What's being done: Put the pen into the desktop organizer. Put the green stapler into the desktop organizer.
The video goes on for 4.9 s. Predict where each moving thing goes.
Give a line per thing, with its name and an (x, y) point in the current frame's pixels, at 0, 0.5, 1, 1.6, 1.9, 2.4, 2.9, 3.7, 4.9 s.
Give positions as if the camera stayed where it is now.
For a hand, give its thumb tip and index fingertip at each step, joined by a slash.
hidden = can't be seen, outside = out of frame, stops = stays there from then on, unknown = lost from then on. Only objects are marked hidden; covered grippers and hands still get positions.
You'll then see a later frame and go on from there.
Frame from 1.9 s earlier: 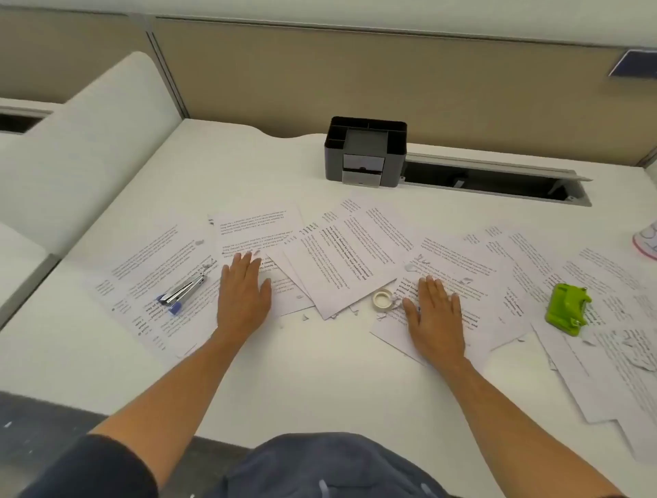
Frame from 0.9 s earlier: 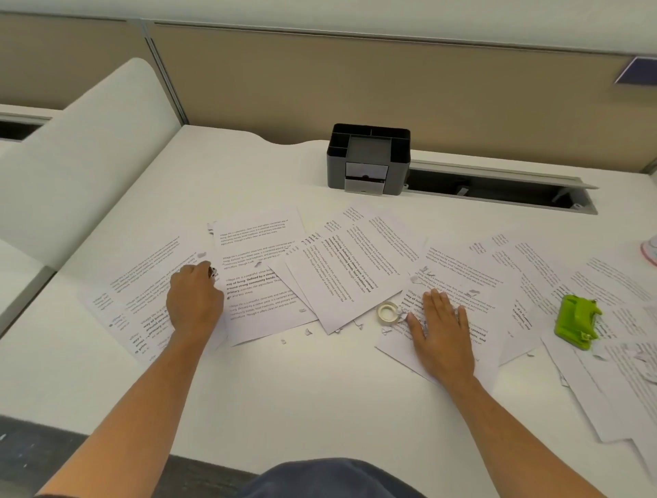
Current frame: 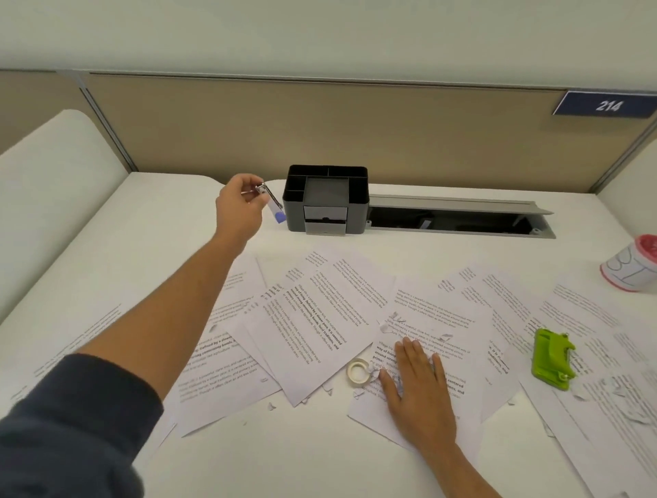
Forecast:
silver and blue pen-like stapler: (271, 202) (292, 184) (292, 185) (294, 195) (289, 198) stops
green stapler: (553, 358) (553, 358) (553, 358) (553, 358) (553, 358) (553, 358) (554, 351) (536, 320) (371, 180)
left hand: (262, 196)/(261, 184) (289, 176)/(289, 166) (287, 177)/(288, 168) (290, 193)/(296, 190) (283, 195)/(288, 188) (333, 313)/(330, 301) (334, 327)/(330, 306) (335, 326)/(329, 304) (284, 293)/(277, 279)
right hand: (384, 372)/(401, 344) (384, 371)/(399, 347) (384, 370)/(398, 347) (384, 372)/(400, 346) (384, 372)/(400, 346) (409, 365)/(406, 340) (524, 360)/(544, 350) (546, 335)/(550, 329) (385, 168)/(373, 166)

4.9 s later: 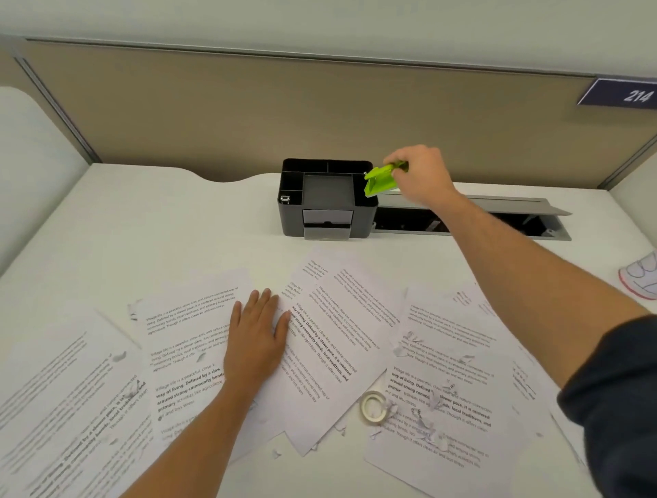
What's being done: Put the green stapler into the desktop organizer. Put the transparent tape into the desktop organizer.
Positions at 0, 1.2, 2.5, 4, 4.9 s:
green stapler: (383, 180) (364, 200) stops
roll of transparent tape: (374, 408) (374, 408) (366, 363) (333, 297) (351, 257)
left hand: (284, 314)/(274, 294) (284, 314)/(274, 294) (283, 314)/(274, 295) (328, 307)/(325, 308) (284, 296)/(273, 283)
right hand: (401, 167)/(385, 164) (370, 191)/(365, 186) (369, 359)/(373, 349) (340, 295)/(342, 285) (357, 259)/(360, 255)

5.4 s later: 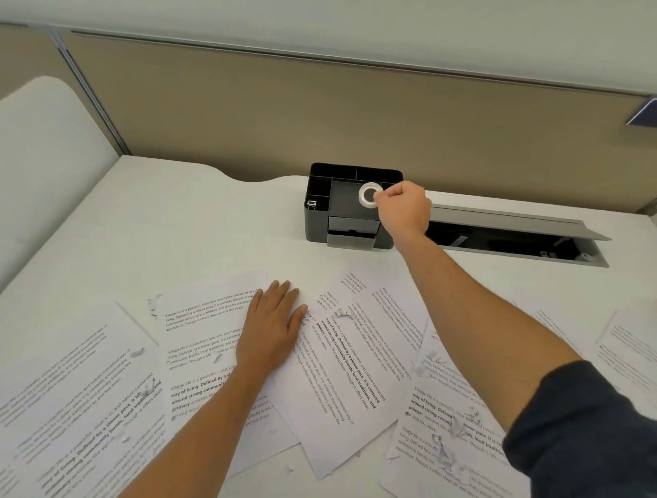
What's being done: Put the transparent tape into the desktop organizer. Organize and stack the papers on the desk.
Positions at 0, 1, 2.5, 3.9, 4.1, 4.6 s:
roll of transparent tape: (371, 195) (360, 206) stops
stack of printed sheets: (347, 365) (347, 365) (353, 350) (334, 380) (329, 383) (339, 381)
left hand: (303, 307)/(295, 287) (304, 307)/(297, 293) (318, 323)/(309, 312) (271, 411)/(265, 370) (261, 423)/(262, 377) (202, 406)/(154, 402)
right hand: (380, 192)/(382, 194) (359, 342)/(372, 315) (354, 419)/(373, 375) (373, 396)/(373, 365) (364, 403)/(362, 368) (368, 404)/(370, 369)

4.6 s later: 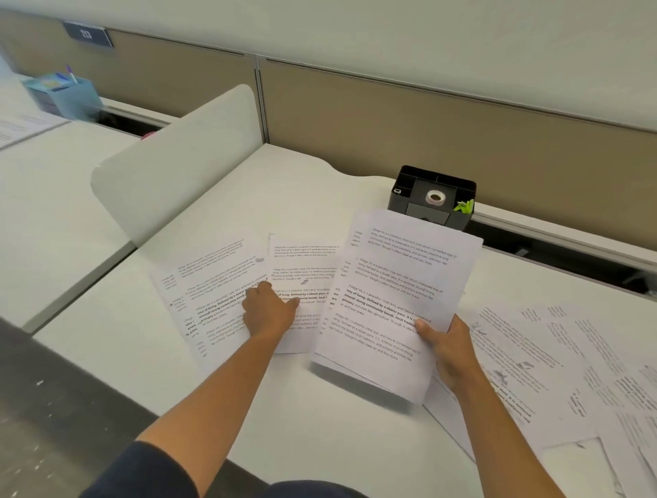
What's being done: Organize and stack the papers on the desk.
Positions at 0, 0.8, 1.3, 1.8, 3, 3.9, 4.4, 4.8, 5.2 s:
stack of printed sheets: (395, 303) (412, 313) (409, 316) (402, 318) (355, 322) (367, 325) (381, 329) (396, 336) (402, 344)
printed paper sheet: (305, 293) (318, 268) (316, 233) (337, 278) (363, 313) (376, 318) (389, 321) (403, 329) (409, 337)
pair of printed sheets: (214, 296) (214, 296) (214, 296) (214, 296) (228, 292) (231, 292) (255, 260) (274, 221) (337, 219)
left hand: (297, 297)/(267, 287) (301, 268)/(297, 251) (290, 230)/(287, 209) (311, 276)/(302, 258) (236, 296)/(217, 294) (216, 311)/(172, 296) (236, 260)/(232, 246) (258, 228)/(259, 218) (314, 232)/(314, 214)
right hand: (414, 321)/(420, 302) (432, 334)/(436, 316) (429, 333)/(432, 316) (408, 320)/(404, 305) (379, 315)/(382, 302) (393, 328)/(391, 314) (409, 333)/(409, 316) (425, 342)/(426, 328) (436, 352)/(437, 337)

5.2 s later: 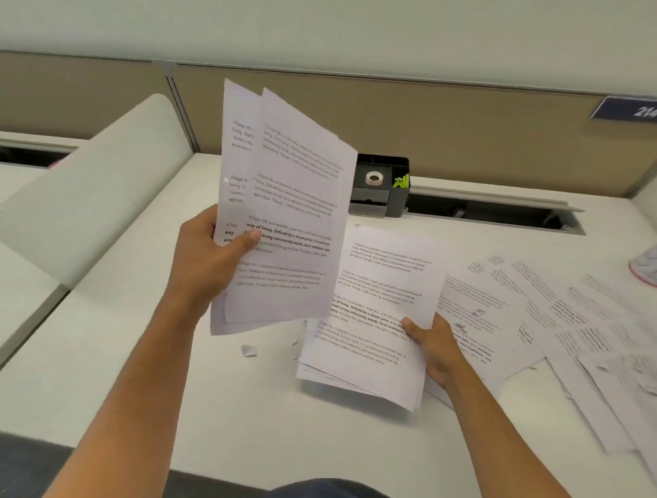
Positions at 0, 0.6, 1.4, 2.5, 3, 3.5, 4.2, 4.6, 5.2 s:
stack of printed sheets: (370, 320) (393, 331) (471, 340) (567, 358) (543, 328) (491, 301) (475, 296) (456, 299) (437, 311)
pair of printed sheets: (282, 216) (382, 305) (505, 339) (625, 369) (609, 341) (545, 309) (525, 302) (501, 303) (472, 311)
printed paper sheet: (626, 395) (626, 395) (626, 395) (626, 395) (626, 395) (626, 395) outside outside outside
left hand: (259, 232)/(255, 214) (342, 300)/(339, 279) (441, 350)/(437, 313) (531, 357)/(534, 330) (513, 328)/(515, 312) (477, 309)/(470, 289) (467, 302)/(464, 283) (456, 296)/(455, 279) (434, 302)/(434, 285)
right hand: (401, 320)/(399, 306) (436, 332)/(428, 318) (509, 370)/(505, 352) (597, 401)/(604, 376) (611, 408)/(629, 388) (575, 403)/(638, 397) (596, 429)/(610, 411) (645, 429)/(628, 403) (613, 369)/(600, 348)

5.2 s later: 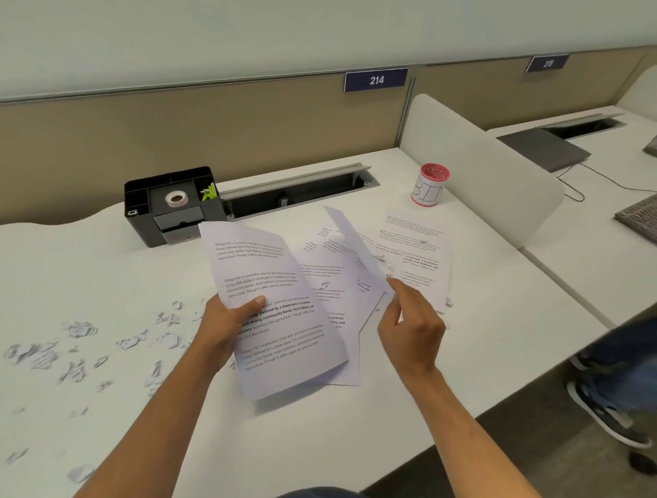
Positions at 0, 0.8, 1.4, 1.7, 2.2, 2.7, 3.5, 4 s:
stack of printed sheets: (275, 308) (260, 336) (257, 339) (246, 319) (226, 281) (262, 261) (264, 292) (263, 300)
printed paper sheet: (359, 252) (266, 316) (266, 322) (260, 305) (235, 276) (281, 255) (254, 297) (253, 303)
left hand: (267, 302)/(265, 285) (193, 299)/(225, 298) (236, 325)/(222, 302) (236, 302)/(226, 272) (225, 281)/(218, 238) (220, 286)/(209, 249) (230, 317)/(222, 289) (231, 314)/(215, 285)
right hand: (402, 292)/(392, 279) (317, 361)/(309, 359) (297, 380)/(294, 355) (303, 346)/(304, 328) (295, 300)/(305, 279) (314, 283)/(307, 254) (299, 299)/(305, 267) (302, 307)/(299, 277)

